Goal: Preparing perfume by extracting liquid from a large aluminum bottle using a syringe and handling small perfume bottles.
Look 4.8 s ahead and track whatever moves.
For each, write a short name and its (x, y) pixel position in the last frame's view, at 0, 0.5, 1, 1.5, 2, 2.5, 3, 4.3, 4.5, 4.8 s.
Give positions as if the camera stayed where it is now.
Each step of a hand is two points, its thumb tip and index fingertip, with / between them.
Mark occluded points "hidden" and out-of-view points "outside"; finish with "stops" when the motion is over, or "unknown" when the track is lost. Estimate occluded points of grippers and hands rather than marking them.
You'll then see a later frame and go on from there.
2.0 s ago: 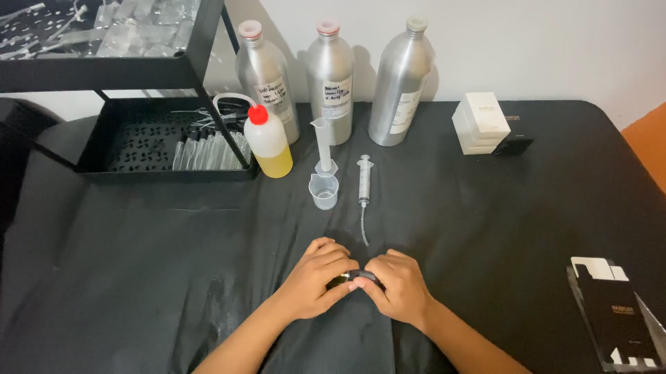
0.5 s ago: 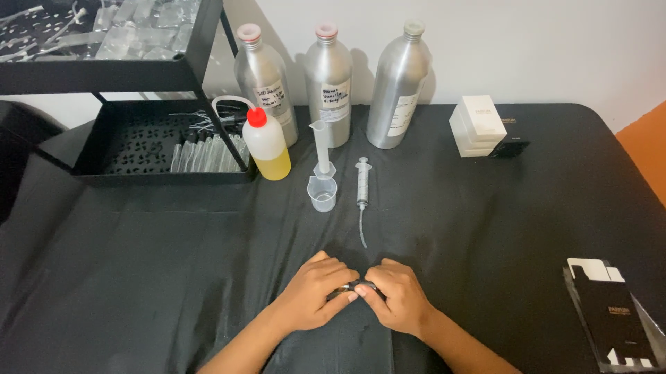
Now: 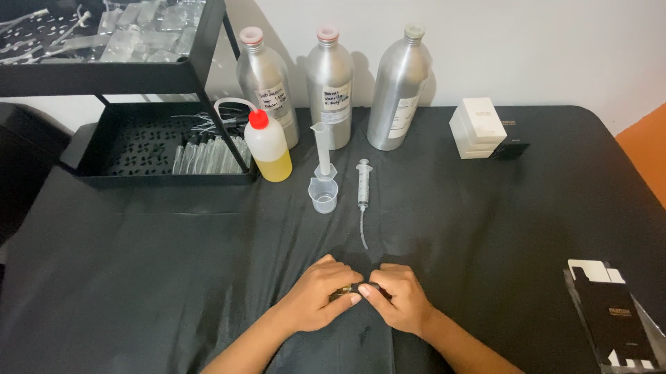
small glass perfume bottle with black sprayer: (343, 290) (344, 289) (326, 264) (323, 253) (336, 263) (343, 270) (328, 255) (339, 271) stops
small clear plastic cap: hidden hidden hidden (368, 255) (358, 265) (348, 275) stops
left hand: (361, 294)/(358, 295) (360, 294)/(356, 293) (334, 265)/(342, 266) (325, 257)/(335, 247) (353, 273)/(351, 251) (357, 280)/(356, 261) (346, 260)/(340, 240) (348, 279)/(350, 262) stops
right hand: (363, 284)/(388, 298) (363, 283)/(388, 297) (405, 250)/(427, 269) (368, 269)/(364, 249) (365, 268)/(363, 244) (369, 270)/(366, 258) (334, 323)/(332, 317) (366, 267)/(362, 257) (364, 270)/(359, 260) (365, 273)/(358, 263)

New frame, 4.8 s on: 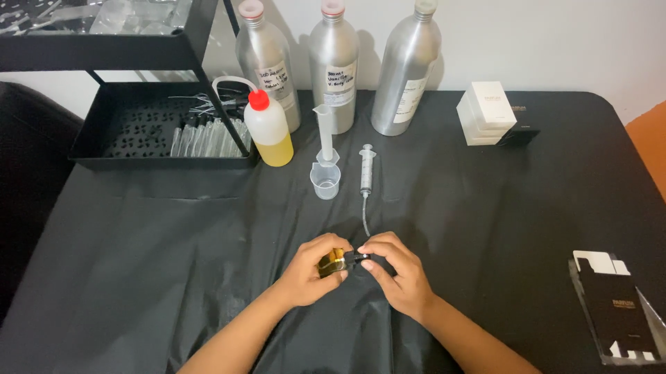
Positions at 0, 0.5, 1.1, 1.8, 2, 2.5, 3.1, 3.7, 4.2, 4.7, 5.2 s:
small glass perfume bottle with black sprayer: (337, 262) (342, 265) (355, 261) (407, 230) (427, 233) (430, 242) (428, 243) stops
left hand: (347, 271)/(352, 255) (353, 274)/(345, 256) (369, 286)/(359, 243) (362, 271)/(358, 229) (362, 269)/(361, 232) (362, 267)/(363, 236) stops
right hand: (367, 261)/(360, 251) (360, 268)/(363, 250) (372, 253)/(384, 229) (409, 215)/(400, 206) (450, 205)/(422, 221) (442, 215)/(430, 240) (443, 214)/(430, 242) (440, 217)/(431, 242) (437, 218)/(429, 245) (442, 216)/(431, 246) (442, 215)/(432, 246)

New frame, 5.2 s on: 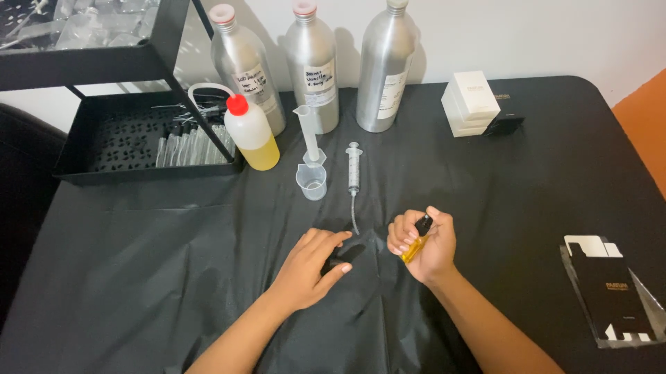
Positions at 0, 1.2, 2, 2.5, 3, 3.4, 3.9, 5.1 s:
small glass perfume bottle with black sprayer: (415, 243) (415, 253) (406, 239) (384, 240) (368, 247) (363, 250) (354, 258) hidden
small clear plastic cap: (336, 263) hidden hidden (329, 243) (320, 244) (326, 249) (330, 253) hidden
left hand: (349, 264)/(352, 238) (346, 256)/(341, 223) (345, 268)/(349, 249) (335, 248)/(337, 233) (333, 247)/(330, 236) (342, 255)/(327, 247) (347, 258)/(331, 249) (336, 256)/(330, 263)
right hand: (426, 210)/(417, 242) (426, 225)/(420, 248) (406, 218)/(396, 223) (385, 252)/(384, 230) (365, 253)/(358, 234) (362, 254)/(352, 239) (355, 257)/(340, 248) (345, 271)/(331, 249)

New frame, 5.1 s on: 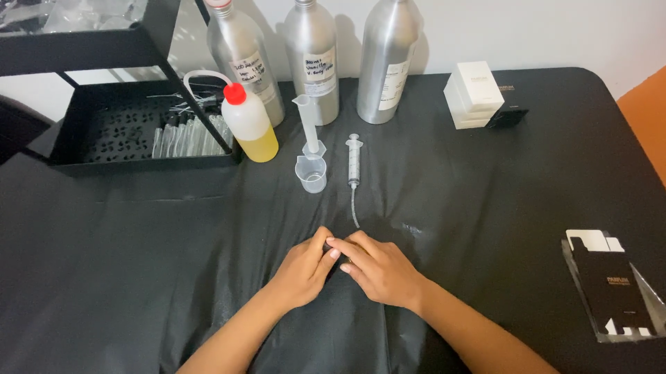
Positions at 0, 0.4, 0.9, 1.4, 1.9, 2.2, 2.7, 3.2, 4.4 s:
small glass perfume bottle with black sprayer: hidden hidden (360, 263) (363, 264) (361, 266) (359, 267) (362, 252) (364, 251) (378, 213)
small clear plastic cap: hidden hidden (337, 251) (340, 250) (338, 251) (338, 251) (333, 248) (334, 250) (375, 195)
left hand: (337, 249)/(330, 256) (337, 251)/(329, 259) (341, 254)/(336, 261) (344, 255)/(335, 262) (341, 252)/(336, 262) (341, 254)/(333, 262) (339, 253)/(338, 248) (338, 255)/(339, 255) (340, 245)/(335, 218)
right hand: (346, 264)/(332, 241) (346, 264)/(333, 242) (347, 262)/(338, 242) (349, 260)/(342, 240) (348, 258)/(340, 247) (344, 260)/(341, 240) (348, 264)/(356, 217) (351, 261)/(353, 230) (376, 222)/(379, 208)

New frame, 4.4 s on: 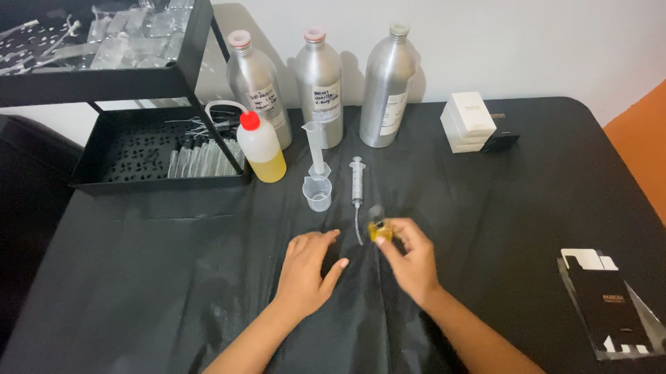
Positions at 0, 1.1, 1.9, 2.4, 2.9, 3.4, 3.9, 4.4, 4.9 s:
small glass perfume bottle with black sprayer: (380, 230) (406, 217) (598, 213) (616, 209) (633, 206) (449, 179) (472, 161) (480, 158) (471, 156)
small clear plastic cap: (377, 213) (411, 193) (631, 191) (641, 184) (651, 177) (457, 157) (469, 146) (492, 143) (481, 142)
left hand: (344, 259)/(339, 234) (331, 271)/(303, 226) (188, 238)/(158, 218) (98, 262)/(53, 271) (236, 236)/(219, 243) (360, 305)/(337, 295) (353, 293)/(341, 281) (353, 292)/(350, 277) (353, 290)/(358, 283)
right hand: (378, 238)/(381, 224) (406, 222)/(405, 215) (603, 218)/(606, 209) outside (641, 212)/(648, 203) (445, 188)/(463, 162) (471, 166)/(478, 160) (469, 167)/(497, 148) (462, 166)/(484, 145)

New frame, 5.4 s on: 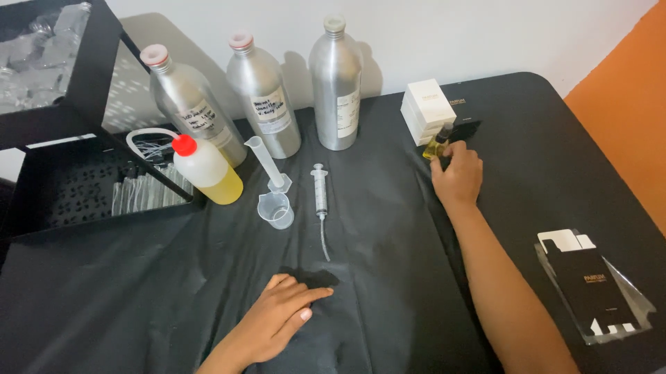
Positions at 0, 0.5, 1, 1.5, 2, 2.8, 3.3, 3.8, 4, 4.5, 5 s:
left hand: (309, 306)/(331, 295) (310, 308)/(333, 312) (313, 309)/(335, 316) (315, 309)/(335, 315) (319, 317)/(323, 309) (315, 315)/(318, 289) (313, 314)/(314, 290) (307, 315)/(306, 295) (307, 309)/(304, 294) (288, 304)/(288, 304) (294, 308)/(276, 318)
right hand: (435, 160)/(447, 157) (432, 158)/(432, 155) (416, 167)/(419, 151) (418, 165)/(422, 148) (418, 166)/(422, 150) (434, 151)/(441, 150) (436, 154)/(444, 152) (429, 159)/(442, 152) (432, 146)/(440, 138) (294, 154)/(294, 131) (241, 94)/(264, 46)

